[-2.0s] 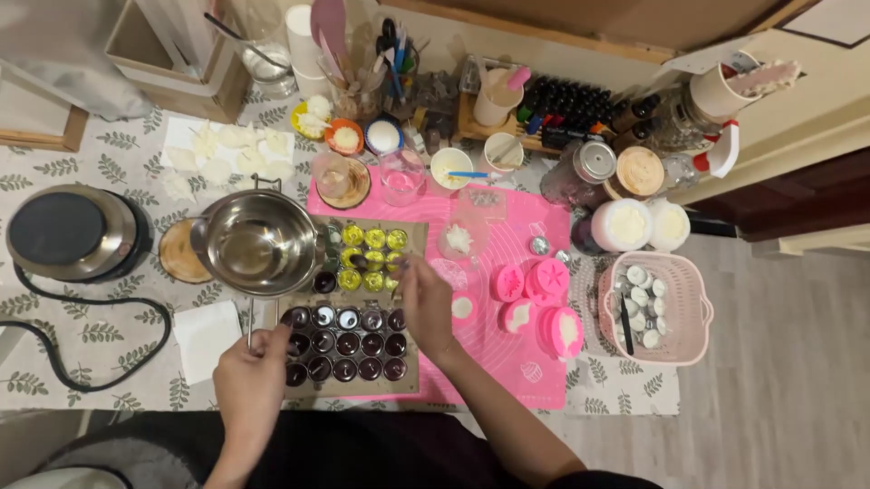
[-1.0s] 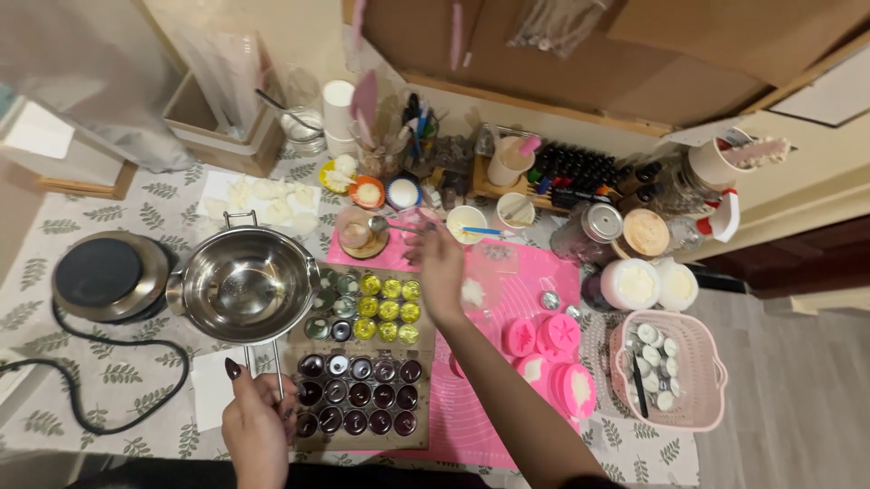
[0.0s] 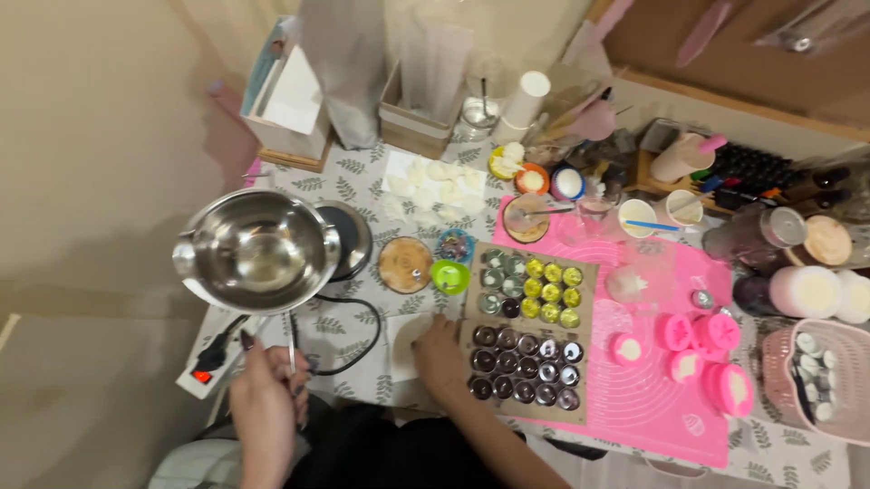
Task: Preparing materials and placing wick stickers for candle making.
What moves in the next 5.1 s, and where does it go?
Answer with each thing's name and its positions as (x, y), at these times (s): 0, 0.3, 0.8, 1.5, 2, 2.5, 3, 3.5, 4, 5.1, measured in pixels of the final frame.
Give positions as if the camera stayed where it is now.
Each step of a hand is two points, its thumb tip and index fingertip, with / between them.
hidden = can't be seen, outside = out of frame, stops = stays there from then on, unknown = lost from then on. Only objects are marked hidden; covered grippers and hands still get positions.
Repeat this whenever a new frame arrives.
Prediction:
steel melting pot with wire handle: (258, 251) (275, 250) (310, 251) (336, 258) (373, 271) (367, 260) (374, 261) (386, 269) (382, 266) (415, 275)
white paper tissue: (408, 346) (421, 294) (371, 268) (303, 244) (326, 261) (343, 273) (326, 265) (345, 272) (356, 299) (393, 253)
left hand: (253, 344)/(302, 368) (246, 340)/(290, 376) (271, 339)/(305, 380) (299, 357)/(311, 374) (323, 358)/(337, 390) (324, 349)/(342, 386) (325, 349)/(344, 383) (333, 350)/(345, 388) (327, 339)/(335, 385) (344, 332)/(344, 375)
right hand: (417, 341)/(436, 321) (407, 308)/(416, 312) (386, 257)/(384, 248) (332, 275)/(324, 246) (348, 283)/(352, 264) (369, 292)/(373, 293) (350, 285)/(324, 268) (355, 287)/(337, 244) (377, 320)/(357, 308) (409, 293)/(408, 274)

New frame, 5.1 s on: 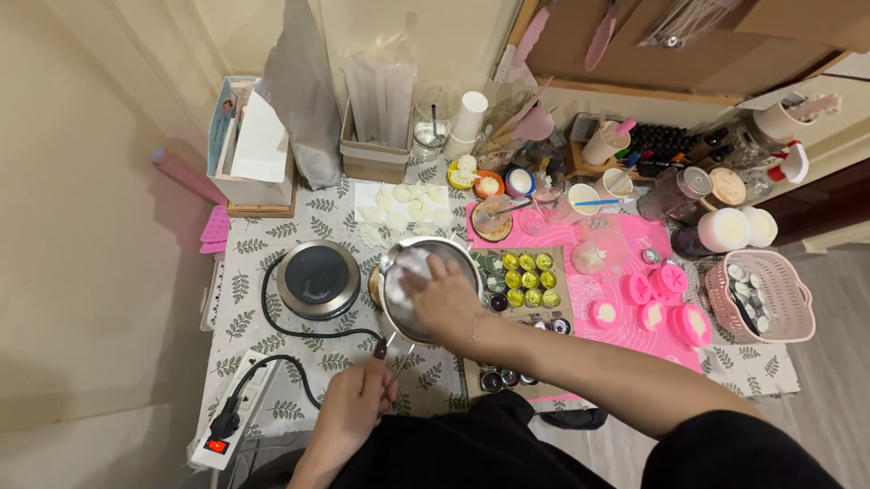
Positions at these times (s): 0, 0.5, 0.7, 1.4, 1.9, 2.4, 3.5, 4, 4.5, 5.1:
steel melting pot with wire handle: (430, 289) (412, 274) (420, 276) (417, 288) (423, 295) (422, 301) (439, 306) (443, 318) (447, 317) (438, 309)
white paper tissue: (404, 276) (380, 303) (384, 300) (386, 274) (429, 299) (417, 297) (437, 307) (427, 304) (427, 320) (427, 339)
left hand: (379, 357)/(388, 397) (373, 365)/(382, 387) (379, 363)/(383, 386) (379, 367)/(382, 391) (367, 355)/(370, 397) (364, 371)/(374, 409) (370, 363)/(372, 400) (380, 364)/(373, 410) (387, 371)/(383, 408) (374, 364)/(371, 403)
right hand: (426, 308)/(419, 292) (393, 316)/(371, 313) (389, 305)/(378, 302) (389, 277)/(382, 280) (450, 321)/(451, 325) (434, 327)/(428, 320) (466, 339)/(465, 331) (449, 338)/(437, 310) (425, 343)/(421, 349) (437, 349)/(424, 352)

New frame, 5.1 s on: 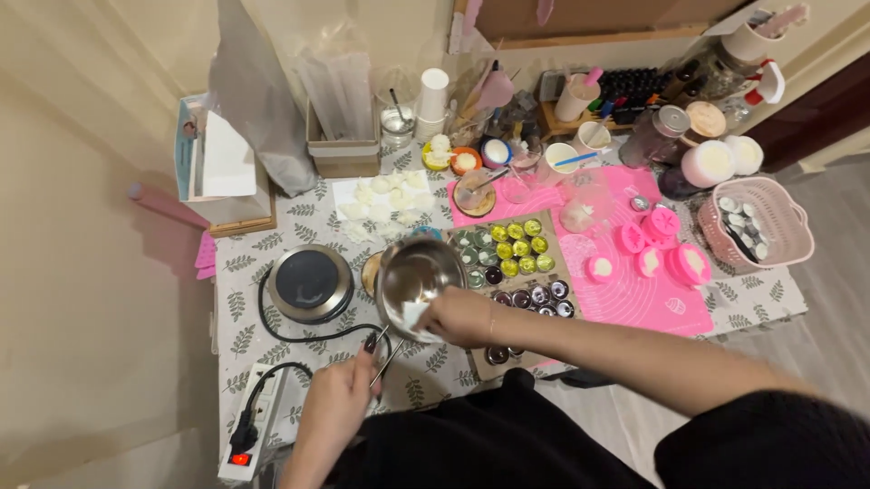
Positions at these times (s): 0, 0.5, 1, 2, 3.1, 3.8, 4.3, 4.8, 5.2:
steel melting pot with wire handle: (421, 287) (427, 291) (351, 259) (300, 263) (306, 264) stops
white paper tissue: (417, 318) (426, 308) (354, 290) (344, 354) (361, 349) (344, 360) (341, 366) (341, 368) (377, 363)
left hand: (367, 350)/(371, 387) (366, 345)/(372, 387) (331, 343)/(353, 369) (281, 335)/(311, 359) (315, 348)/(252, 340) (321, 364)/(266, 346) (321, 360)/(279, 346) (318, 354)/(306, 363) (317, 352)/(304, 366)
right hand: (428, 326)/(417, 331) (445, 333)/(432, 330) (371, 301)/(361, 295) (346, 346)/(356, 305) (365, 345)/(368, 308) (349, 358)/(356, 314) (344, 363)/(352, 324) (344, 364)/(365, 316) (387, 351)/(382, 342)

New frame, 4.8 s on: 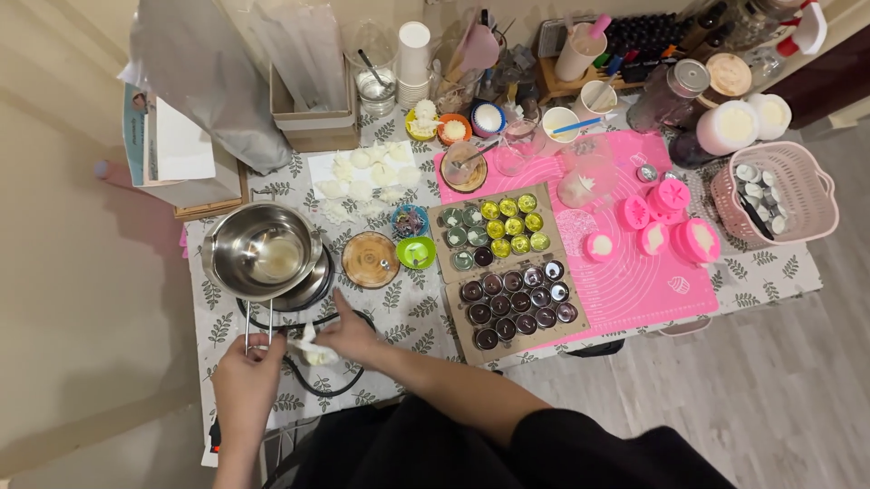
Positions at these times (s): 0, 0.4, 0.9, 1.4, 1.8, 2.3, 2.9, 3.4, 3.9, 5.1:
white paper tissue: (313, 348) (351, 341) stops
left hand: (280, 339)/(269, 347) (279, 337)/(268, 350) (284, 344)/(229, 335) (287, 342)/(235, 330) (285, 331)/(273, 328) (248, 337)/(160, 336) (474, 143)/(469, 143) (461, 111)/(455, 112) (460, 119)/(457, 118) (497, 129)/(478, 110)
right hand: (318, 342)/(342, 290) (364, 327)/(360, 317) (382, 279)/(381, 265) (378, 273)/(379, 265) (378, 275)/(377, 263) (382, 275)/(365, 261) (378, 299)/(373, 278) (485, 311)/(487, 309) (512, 297)/(516, 291) (532, 287)/(535, 281)

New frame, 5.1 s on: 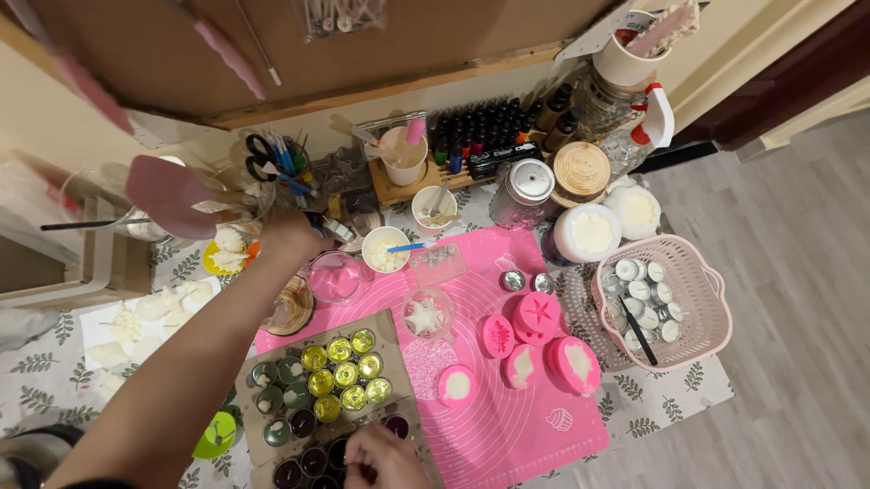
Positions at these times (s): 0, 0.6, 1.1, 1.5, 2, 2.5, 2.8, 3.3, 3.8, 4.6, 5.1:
magenta silicone cupcake mold: hidden hidden (276, 355) outside outside outside outside outside outside outside outside
nested blue and red cupcake molds with white wax: hidden (310, 239) (242, 355) outside outside outside outside outside outside outside outside
small metal wick tab: hidden (478, 413) hidden hidden hidden hidden hidden hidden hidden hidden outside
left hand: (333, 247)/(317, 224) (323, 248)/(301, 222) (248, 361)/(243, 326) outside/(209, 452) outside outside outside outside outside outside outside
right hand: (354, 470)/(357, 461) (478, 418)/(481, 416) (401, 420)/(397, 417) outside/(251, 458) outside outside outside outside outside (196, 472)/(218, 459) (210, 440)/(210, 457)

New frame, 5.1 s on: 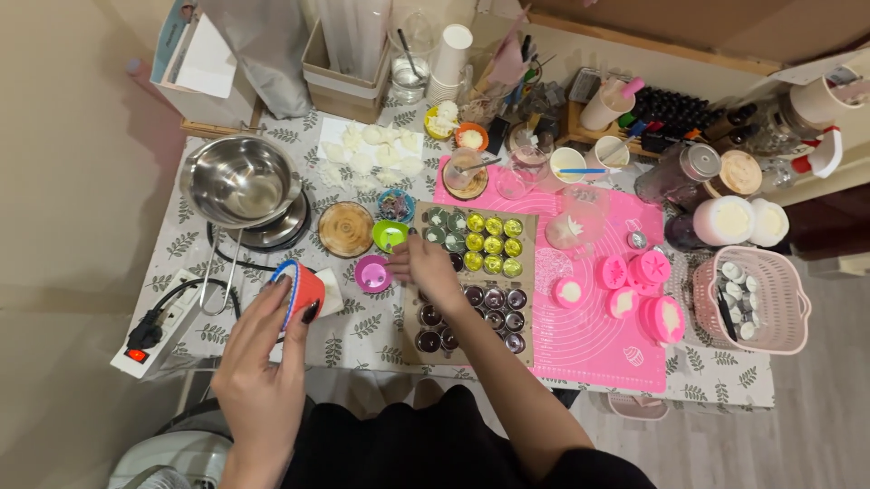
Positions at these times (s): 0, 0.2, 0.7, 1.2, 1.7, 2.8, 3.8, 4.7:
steel melting pot with wire handle: (239, 181) (239, 181) (239, 181) (239, 181) (239, 181) (239, 181) (298, 205) outside
white paper tissue: (330, 292) (330, 292) (330, 292) (330, 292) (330, 292) (330, 292) (349, 309) (318, 235)
nested blue and red cupcake molds with white wax: (298, 295) (351, 258) (506, 134) (530, 127) (506, 141) (504, 131) stops
left hand: (298, 315)/(288, 292) (350, 287)/(346, 271) (490, 155)/(491, 143) (526, 141)/(513, 138) (496, 153)/(493, 146) (264, 302)/(181, 273) (273, 297)/(258, 314) (58, 297)/(44, 321)
right hand: (412, 237)/(396, 253) (448, 263)/(434, 269) (494, 321)/(480, 319) (493, 348)/(484, 341) (506, 345)/(496, 338) (333, 326)/(341, 326) (361, 331)/(363, 324) (312, 244)/(310, 239)

